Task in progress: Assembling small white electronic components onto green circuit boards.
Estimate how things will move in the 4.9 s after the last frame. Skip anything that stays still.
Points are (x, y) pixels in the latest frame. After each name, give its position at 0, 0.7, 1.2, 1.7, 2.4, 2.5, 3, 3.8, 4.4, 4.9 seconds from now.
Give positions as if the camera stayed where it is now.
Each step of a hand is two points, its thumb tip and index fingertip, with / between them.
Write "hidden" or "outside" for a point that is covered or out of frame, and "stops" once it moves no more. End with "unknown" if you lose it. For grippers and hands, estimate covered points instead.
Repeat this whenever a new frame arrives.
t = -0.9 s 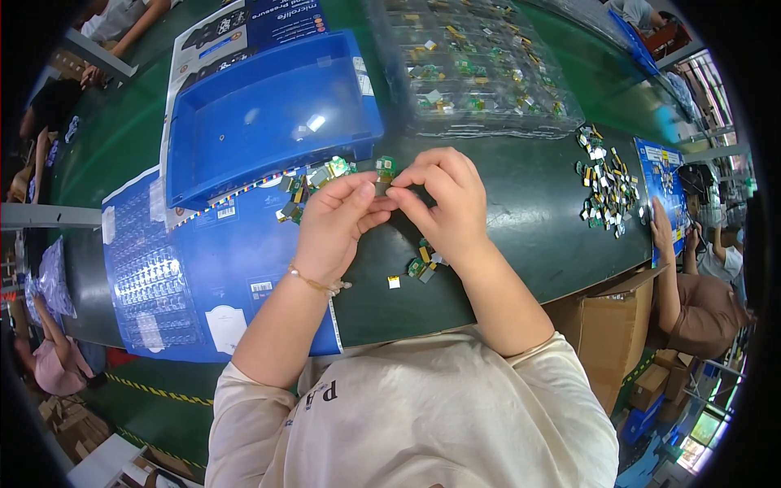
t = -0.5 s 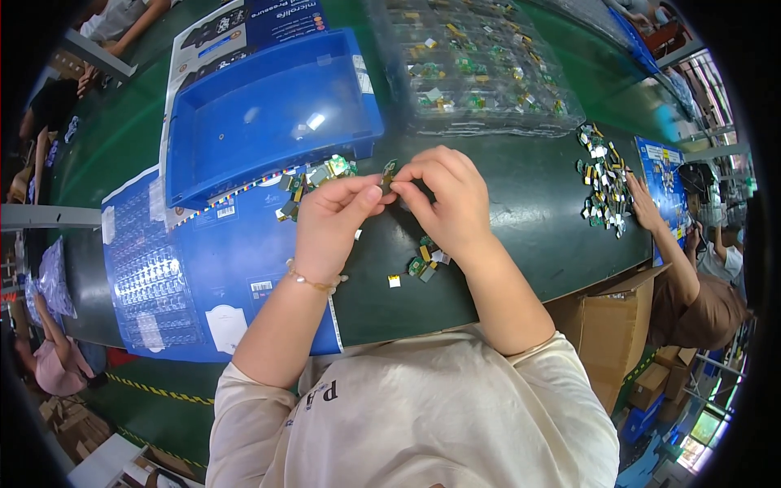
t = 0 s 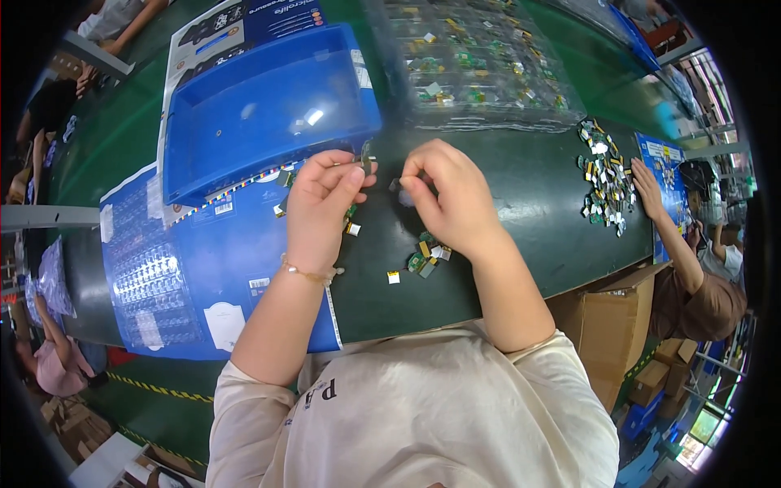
green circuit board with white component: (366, 159) (369, 172) (343, 171) hidden hidden hidden hidden hidden hidden hidden
small white component with yellow tab: (393, 277) (393, 277) (389, 272) (383, 234) (374, 178) (379, 175) (378, 175) (373, 179) (355, 165) (381, 191)
green circuit board: (416, 261) (416, 261) (399, 214) (380, 163) (382, 154) (382, 152) (376, 152) (369, 161) (387, 169) (401, 176)
left hand: (359, 171)/(360, 159) (358, 174)/(358, 172) (327, 157)/(325, 157) (378, 189)/(373, 164) (348, 166)/(380, 162) (350, 168)/(382, 163) (341, 165)/(359, 148) (360, 173)/(371, 174) (340, 164)/(350, 154) (372, 192)/(377, 176)
right hand: (410, 183)/(418, 177) (424, 201)/(432, 179) (406, 268)/(407, 260) (378, 180)/(379, 139) (381, 188)/(383, 165) (378, 187)/(383, 166) (375, 196)/(381, 168) (377, 194)/(390, 177) (374, 137)/(376, 126) (396, 165)/(376, 153)

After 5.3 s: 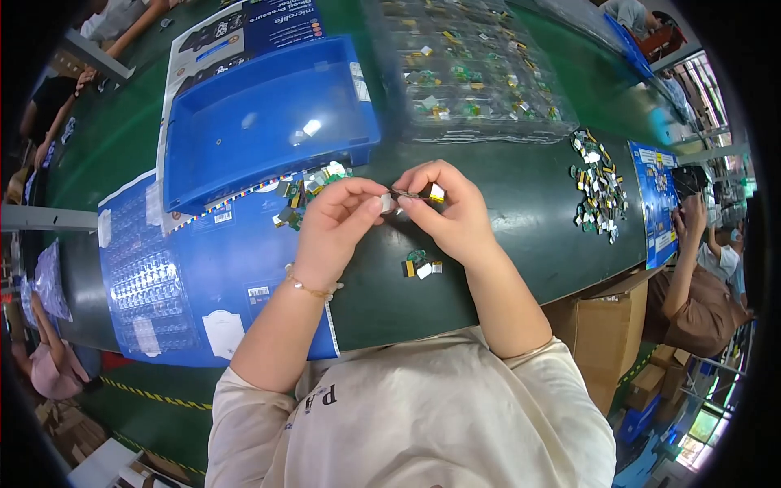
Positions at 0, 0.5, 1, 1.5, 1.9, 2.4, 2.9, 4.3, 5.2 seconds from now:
small white component with yellow tab: (387, 203) (368, 197) (381, 205) (393, 216) (393, 218) (388, 212) (386, 211) (391, 208) (384, 203)
green circuit board: (406, 194) (384, 201) (393, 192) (402, 204) (406, 198) (401, 198) (397, 198) (398, 190) (389, 187)
left hand: (376, 204)/(380, 191) (350, 189)/(363, 182) (372, 198)/(375, 191) (382, 210)/(388, 201) (376, 207)/(390, 205) (369, 200)/(386, 196) (367, 197)/(384, 194) (375, 207)/(386, 202) (374, 205)/(379, 193)
right hand: (402, 205)/(409, 195) (398, 227)/(396, 204) (406, 189)/(402, 189) (401, 213)/(410, 206) (400, 213)/(409, 211) (399, 208)/(414, 205) (396, 207)/(414, 203) (401, 202)/(406, 176) (402, 196)/(411, 191)

